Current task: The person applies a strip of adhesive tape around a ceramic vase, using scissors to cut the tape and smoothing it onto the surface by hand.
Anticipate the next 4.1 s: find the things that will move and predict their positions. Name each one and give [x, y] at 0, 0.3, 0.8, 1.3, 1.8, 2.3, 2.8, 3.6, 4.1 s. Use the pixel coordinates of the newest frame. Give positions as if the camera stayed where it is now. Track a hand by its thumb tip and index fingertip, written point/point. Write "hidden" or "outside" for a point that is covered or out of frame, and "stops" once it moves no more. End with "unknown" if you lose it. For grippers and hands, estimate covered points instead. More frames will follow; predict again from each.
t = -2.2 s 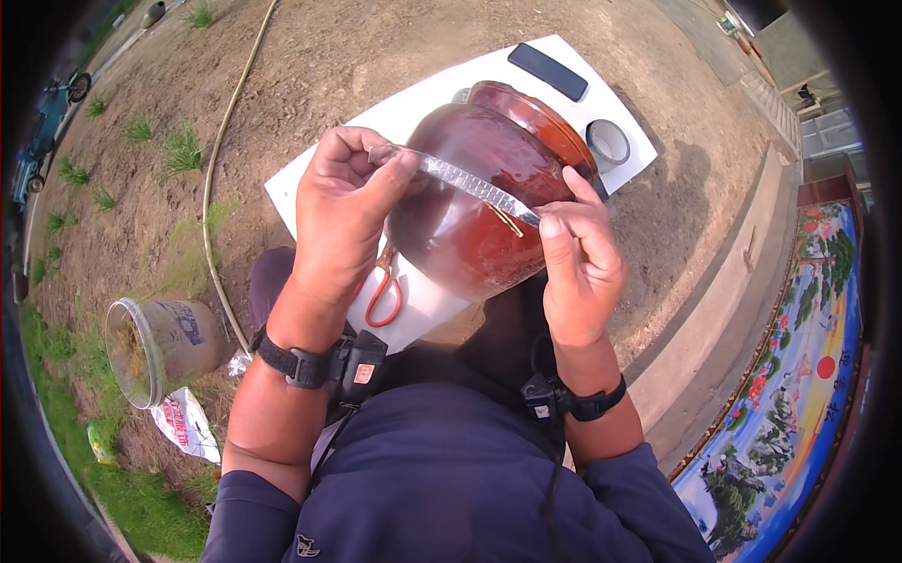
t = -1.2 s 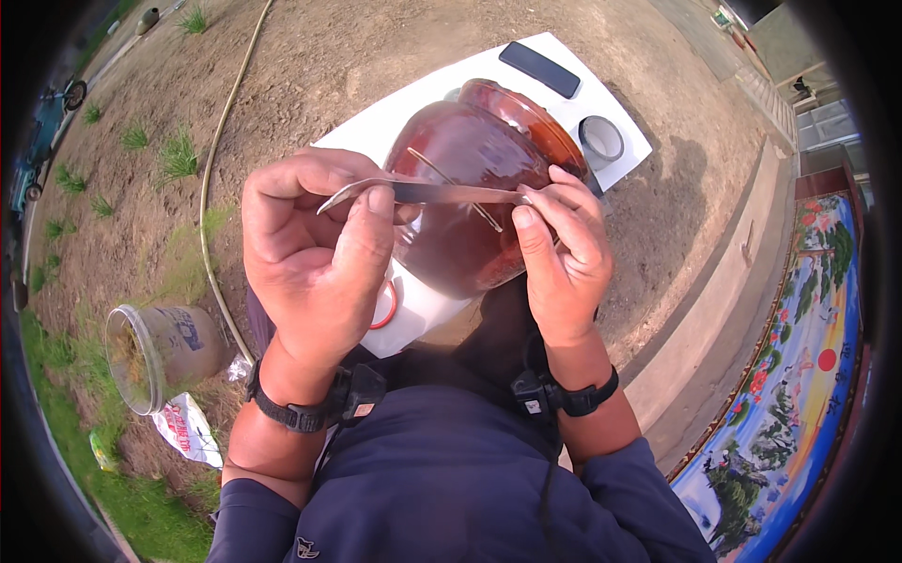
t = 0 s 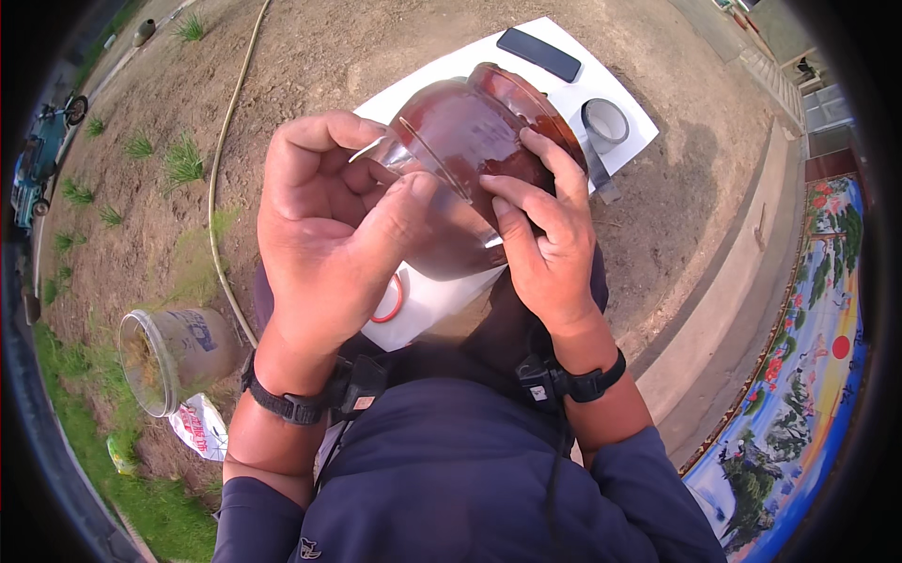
silver tape strip: [444, 197] [440, 171] [431, 162] [435, 162] [437, 167] [439, 166] [442, 169] [432, 168] [421, 179]
left hand: [419, 177]/[369, 123] [415, 151]/[377, 109] [408, 132]/[368, 98] [399, 121]/[380, 108] [400, 124]/[394, 125] [401, 118]/[396, 122] [406, 118]/[402, 125] [369, 119]/[366, 124] [365, 138]/[353, 134]
right hand: [504, 201]/[491, 176] [515, 210]/[499, 181] [496, 213]/[497, 181] [498, 217]/[503, 187] [501, 225]/[505, 196] [505, 227]/[508, 197] [506, 228]/[508, 198] [504, 228]/[506, 198] [496, 225]/[502, 195]

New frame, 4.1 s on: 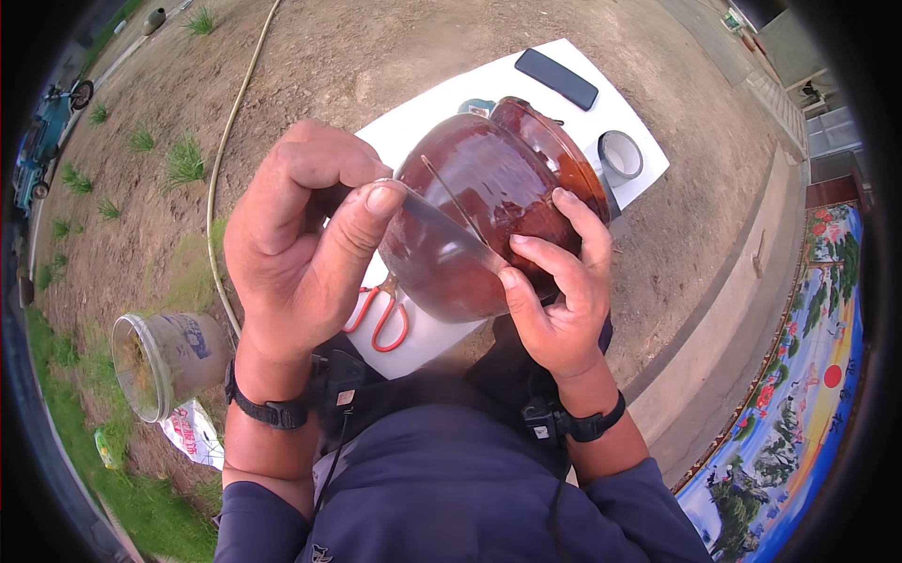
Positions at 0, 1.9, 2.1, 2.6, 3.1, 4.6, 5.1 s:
silver tape strip: [444, 225] [467, 199] [470, 196] [465, 195] [472, 201] [457, 195] [459, 195]
left hand: [394, 188]/[379, 181] [423, 142]/[418, 148] [429, 141]/[423, 147] [418, 158]/[417, 140] [442, 193]/[434, 144] [460, 267]/[481, 218] [464, 282]/[506, 245]
right hand: [513, 267]/[522, 240] [518, 265]/[529, 238] [520, 263]/[529, 236] [519, 260]/[528, 234] [516, 256]/[525, 229] [529, 251]/[514, 212] [534, 244]/[514, 207]

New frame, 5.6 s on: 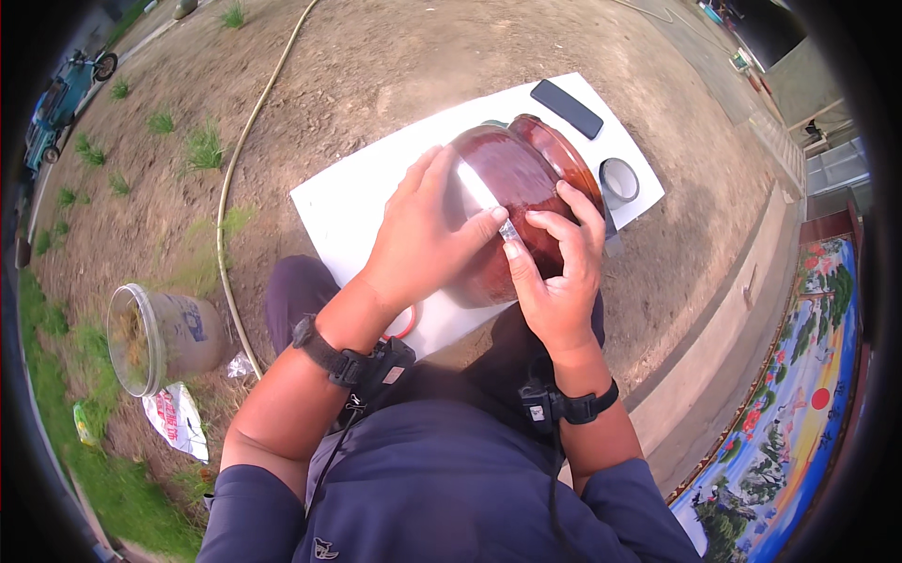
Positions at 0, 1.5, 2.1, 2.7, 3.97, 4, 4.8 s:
left hand: [491, 211]/[446, 146] [447, 139]/[438, 133] [462, 150]/[454, 147] [464, 164]/[448, 150] [492, 218]/[442, 137] [492, 216]/[444, 137] [464, 176]/[446, 144]
right hand: [512, 241]/[533, 213] [523, 247]/[543, 218] [525, 256]/[543, 226] [521, 252]/[538, 224] stops

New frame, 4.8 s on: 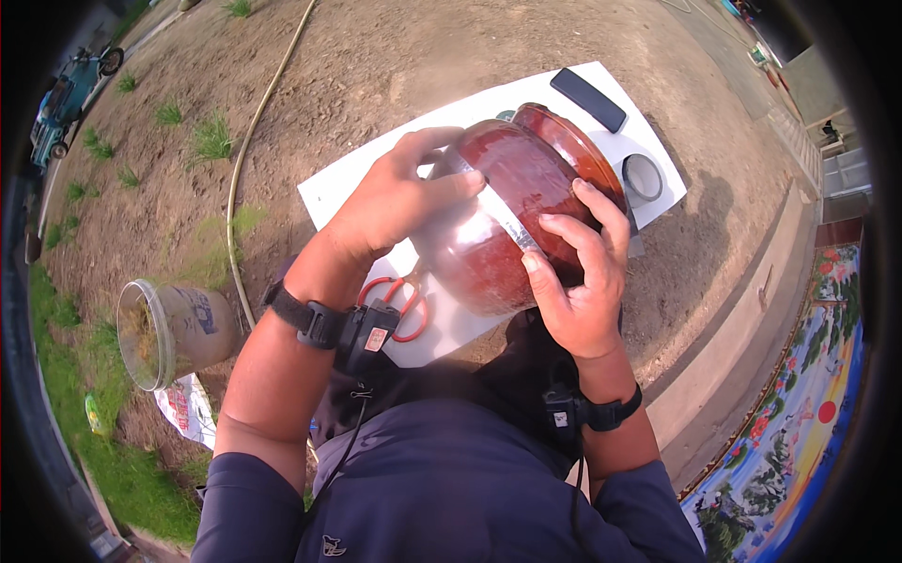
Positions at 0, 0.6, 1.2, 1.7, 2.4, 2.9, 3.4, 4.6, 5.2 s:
silver tape strip: [495, 205] [495, 202] [494, 187] [499, 190] [502, 190] [507, 196] [511, 197] [518, 200] [523, 198]
brown glazed ceramic vase: [514, 208] [513, 207] [513, 204] [522, 208] [526, 211] [530, 212] stops
left hand: [481, 175]/[461, 139] [453, 146]/[459, 138] [441, 153]/[443, 132] [505, 196]/[495, 125] [514, 205]/[500, 128] [518, 207]/[493, 129] [522, 212]/[490, 132] [510, 192]/[484, 139] [511, 186]/[487, 144]
right hand: [534, 252]/[550, 216] [537, 254]/[552, 218] [545, 237]/[550, 204] [534, 224]/[557, 178] [531, 224]/[563, 179] [548, 233]/[562, 184] [553, 233]/[565, 189] [549, 214]/[579, 176] [555, 213]/[593, 178]

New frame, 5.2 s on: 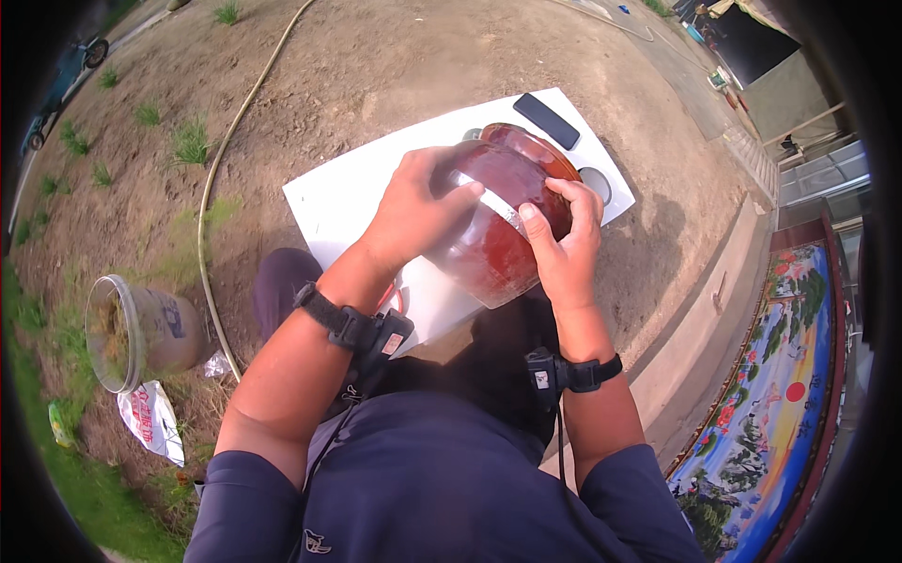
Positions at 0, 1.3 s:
left hand: [481, 187]/[460, 153] [468, 167]/[452, 159]

